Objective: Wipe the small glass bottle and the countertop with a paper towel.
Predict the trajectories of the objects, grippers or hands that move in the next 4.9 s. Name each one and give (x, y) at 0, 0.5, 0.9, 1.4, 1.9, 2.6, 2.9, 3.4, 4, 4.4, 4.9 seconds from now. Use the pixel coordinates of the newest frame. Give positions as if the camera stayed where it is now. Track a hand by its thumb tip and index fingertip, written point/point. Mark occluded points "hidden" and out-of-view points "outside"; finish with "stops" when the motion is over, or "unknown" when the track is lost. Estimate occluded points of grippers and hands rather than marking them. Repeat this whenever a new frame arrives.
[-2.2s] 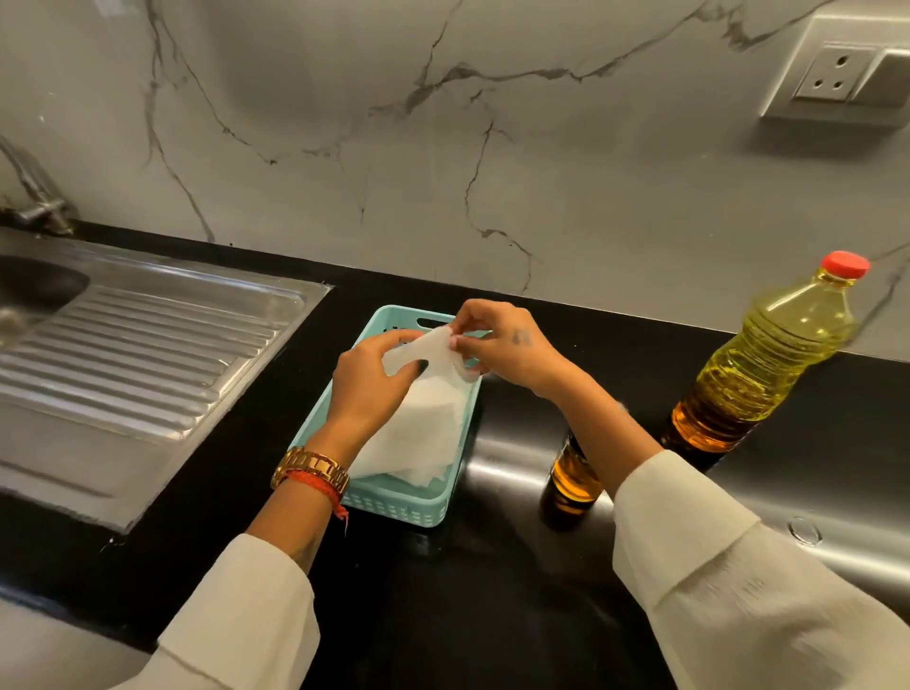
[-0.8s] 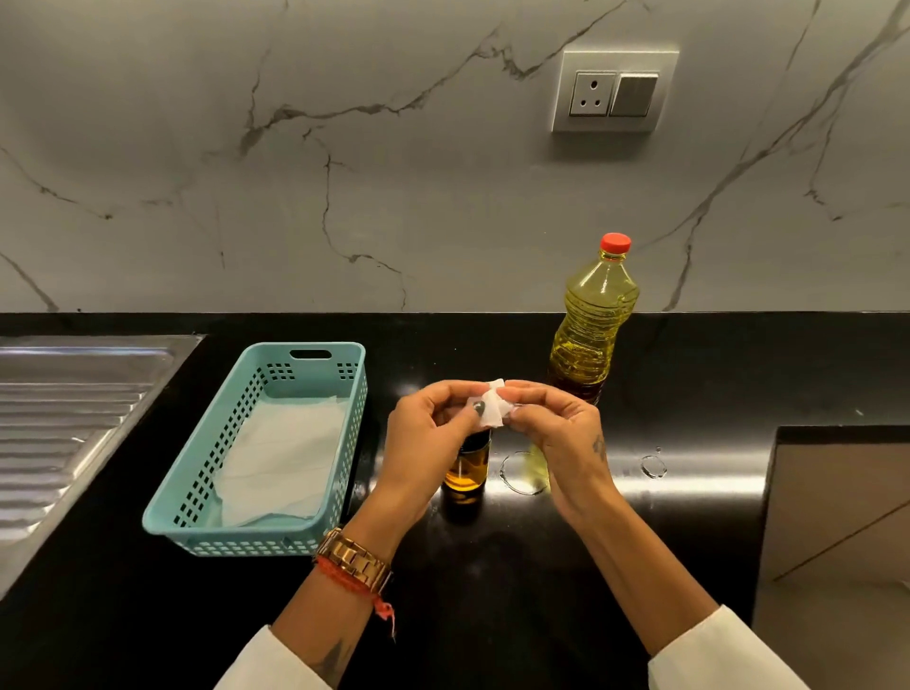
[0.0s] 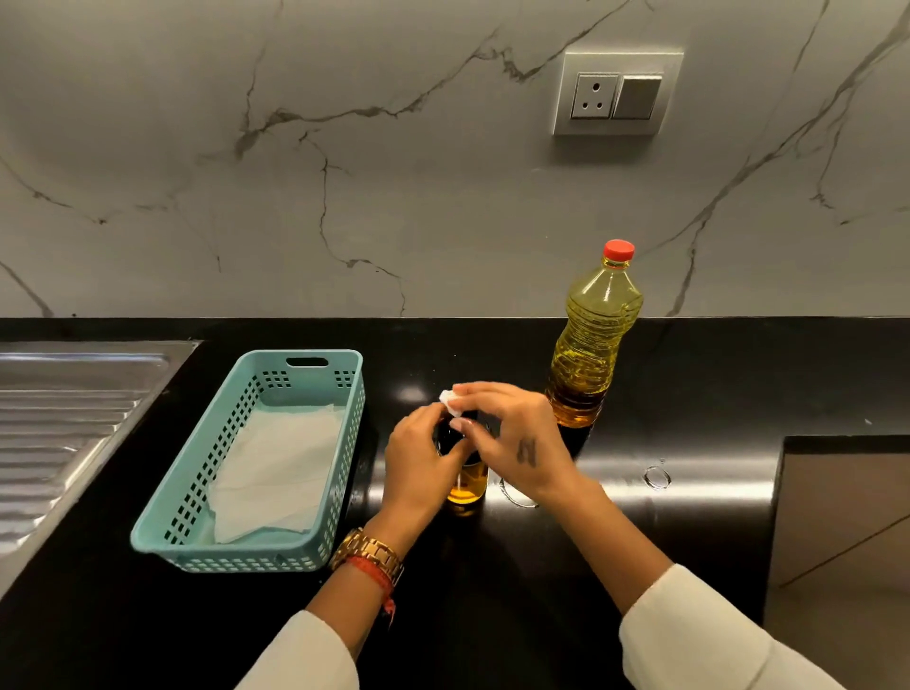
white paper towel piece: (451, 403) (463, 412) (492, 422) (489, 419) (493, 419) (483, 415) (490, 447) (486, 449) (493, 445) (484, 423) (490, 411)
left hand: (476, 434)/(466, 411) (477, 436)/(470, 408) (476, 437)/(467, 398) (466, 437)/(471, 393) (457, 433)/(470, 390) (471, 423)/(469, 387) (461, 425)/(470, 389) (476, 419)/(471, 376) (468, 421)/(475, 386) (463, 422)/(475, 378) (475, 414)/(472, 377)
right hand: (459, 418)/(451, 399) (482, 412)/(465, 398) (491, 418)/(478, 406) (496, 419)/(483, 405) (495, 419)/(485, 409) (486, 415)/(476, 405) (489, 453)/(485, 442) (485, 458)/(485, 443) (496, 455)/(488, 438) (481, 422)/(477, 409) (494, 415)/(488, 406)

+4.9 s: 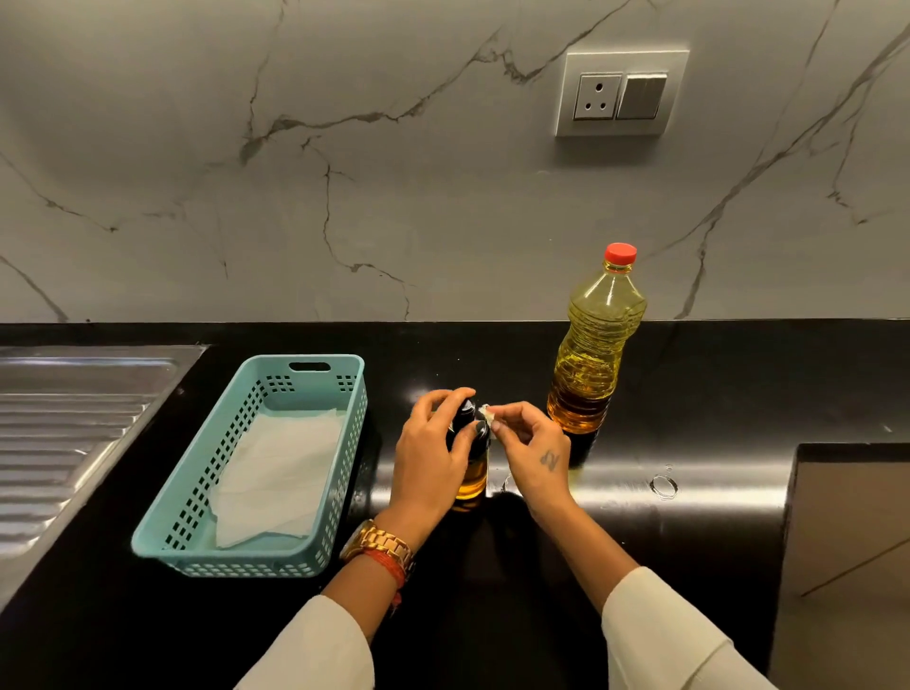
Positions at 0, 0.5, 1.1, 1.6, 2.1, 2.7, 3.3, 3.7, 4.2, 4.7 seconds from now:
white paper towel piece: (489, 417) (482, 412) (475, 411) (488, 435) (489, 442) (491, 440) (488, 442) (486, 458) (487, 464) (485, 442)
left hand: (474, 420)/(470, 383) (461, 422)/(472, 385) (454, 424)/(473, 381) (471, 423)/(478, 385) (461, 421)/(469, 387) stops
right hand: (493, 421)/(487, 412) (484, 414)/(474, 401) (477, 408)/(466, 397) (488, 432)/(483, 425) (488, 444)/(484, 434) (488, 444)/(486, 429) (486, 443)/(478, 424) (483, 465)/(482, 445) (486, 467)/(484, 439) (485, 451)/(481, 426)

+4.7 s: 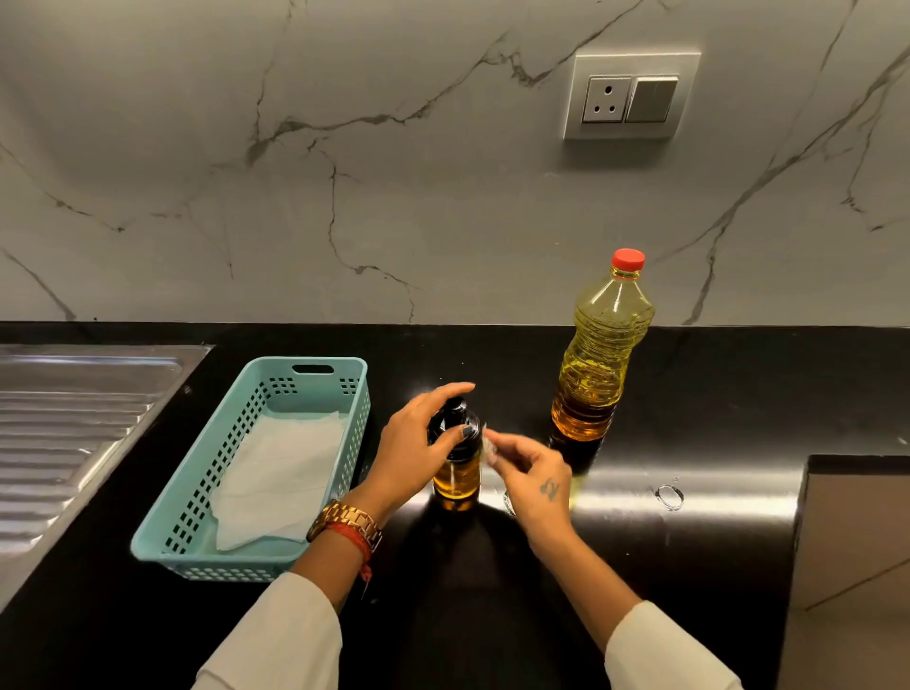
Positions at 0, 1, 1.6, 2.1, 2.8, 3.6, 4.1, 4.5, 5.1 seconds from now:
white paper towel piece: (488, 448) (488, 449) (490, 439) (491, 444) (493, 439) (490, 474) (490, 459) (497, 446) (503, 447)
small glass oil bottle with black cap: (456, 452) (456, 454) (459, 450) (461, 449) (462, 451) (465, 453) (461, 447) (466, 446) (470, 437)
left hand: (463, 428)/(475, 385) (466, 423)/(467, 370) (460, 425)/(472, 390) (467, 423)/(470, 380) (461, 428)/(468, 377) (483, 442)/(454, 390) (484, 455)/(449, 399) (485, 466)/(456, 402) (496, 471)/(476, 410)
right hand: (488, 458)/(484, 432) (487, 451)/(480, 433) (489, 438)/(483, 422) (488, 442)/(481, 430) (494, 441)/(485, 421) (489, 474)/(481, 455) (491, 453)/(479, 438) (500, 442)/(487, 421) (504, 438)/(487, 419)

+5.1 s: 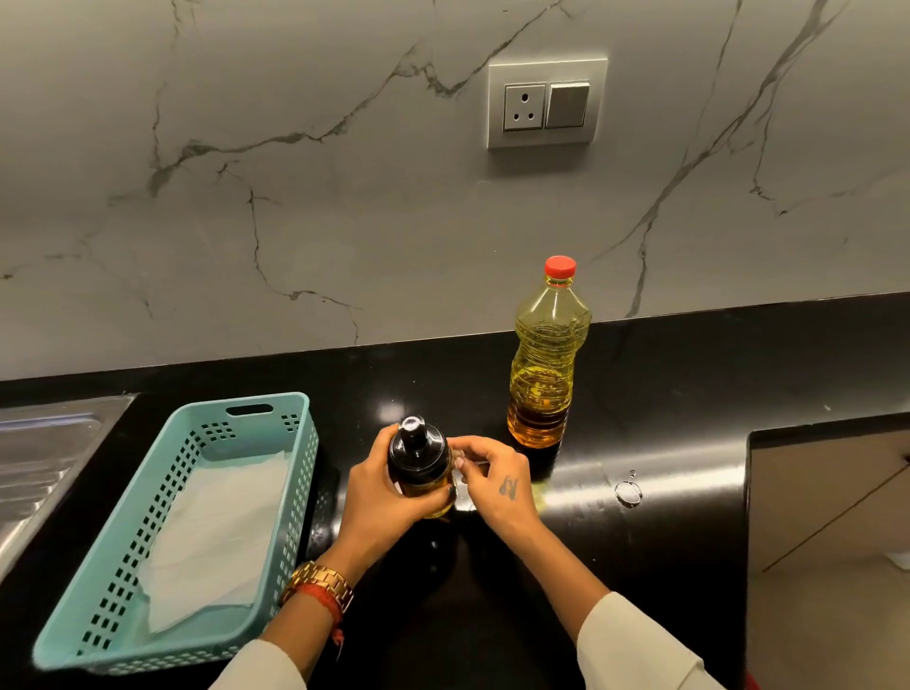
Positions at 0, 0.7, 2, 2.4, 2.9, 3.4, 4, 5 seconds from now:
white paper towel piece: (459, 469) (468, 485) (483, 483) (476, 490) (445, 502) (537, 494) (559, 504) (501, 481)
small glass oil bottle with black cap: (422, 465) (426, 439) (439, 437) (430, 440) (439, 439) (446, 413) (458, 404) (455, 406)
left hand: (453, 497)/(426, 435) (452, 465)/(421, 406) (469, 466)/(438, 402) (458, 465)/(427, 404) (467, 467)/(434, 399) (474, 433)/(445, 377) (481, 420)/(455, 374) (454, 540)/(401, 469)
right hand: (459, 459)/(440, 442) (458, 490)/(463, 464) (472, 465)/(468, 443) (478, 501)/(473, 474) (448, 504)/(437, 480) (541, 516)/(534, 489) (562, 521)/(557, 494) (509, 481)/(495, 471)

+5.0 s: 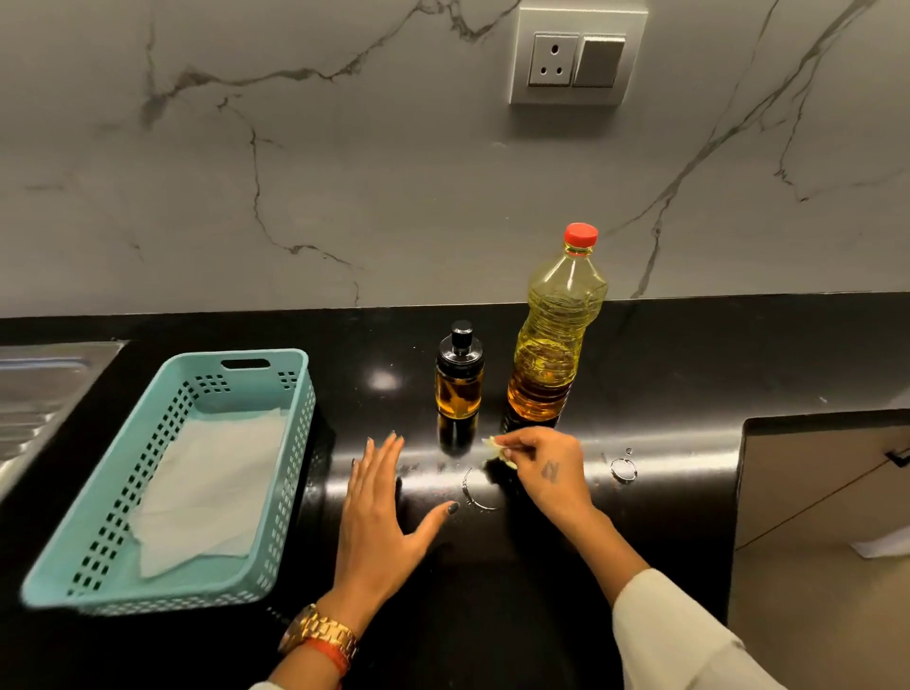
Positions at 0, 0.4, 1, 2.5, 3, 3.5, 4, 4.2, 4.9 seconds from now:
white paper towel piece: (500, 451) (424, 475) (445, 495) (503, 458) (507, 456) (508, 456) (490, 443) (463, 507) (541, 457)
left hand: (453, 505)/(402, 432) (456, 516)/(395, 436) (450, 517)/(383, 436) (454, 522)/(396, 438) (457, 521)/(400, 438) stops
right hand: (508, 451)/(495, 441) (447, 485)/(431, 480) (466, 491)/(450, 490) (519, 478)/(500, 467) (529, 468)/(507, 455) (538, 469)/(505, 455) (508, 453)/(484, 436) (495, 531)/(462, 520) (555, 468)/(538, 458)

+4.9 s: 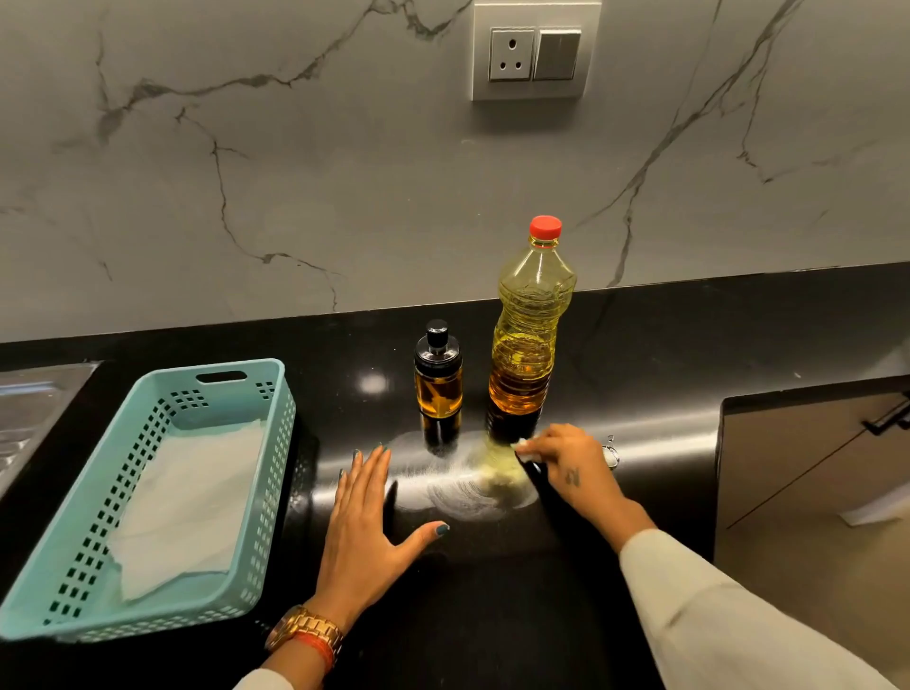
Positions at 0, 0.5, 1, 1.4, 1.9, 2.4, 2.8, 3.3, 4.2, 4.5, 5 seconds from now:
white paper towel piece: (523, 450) (528, 438) (534, 439) (561, 458) (578, 450) (578, 451) (601, 461) (608, 450) (606, 479) (567, 450) (588, 478)
right hand: (537, 460)/(520, 451) (546, 449)/(527, 441) (550, 446)/(531, 439) (576, 473)/(561, 462) (592, 458)/(577, 448) (591, 461)/(579, 454) (615, 479)/(600, 467) (623, 466)/(609, 454) (617, 497)/(605, 480) (576, 461)/(567, 452) (598, 493)/(588, 480)

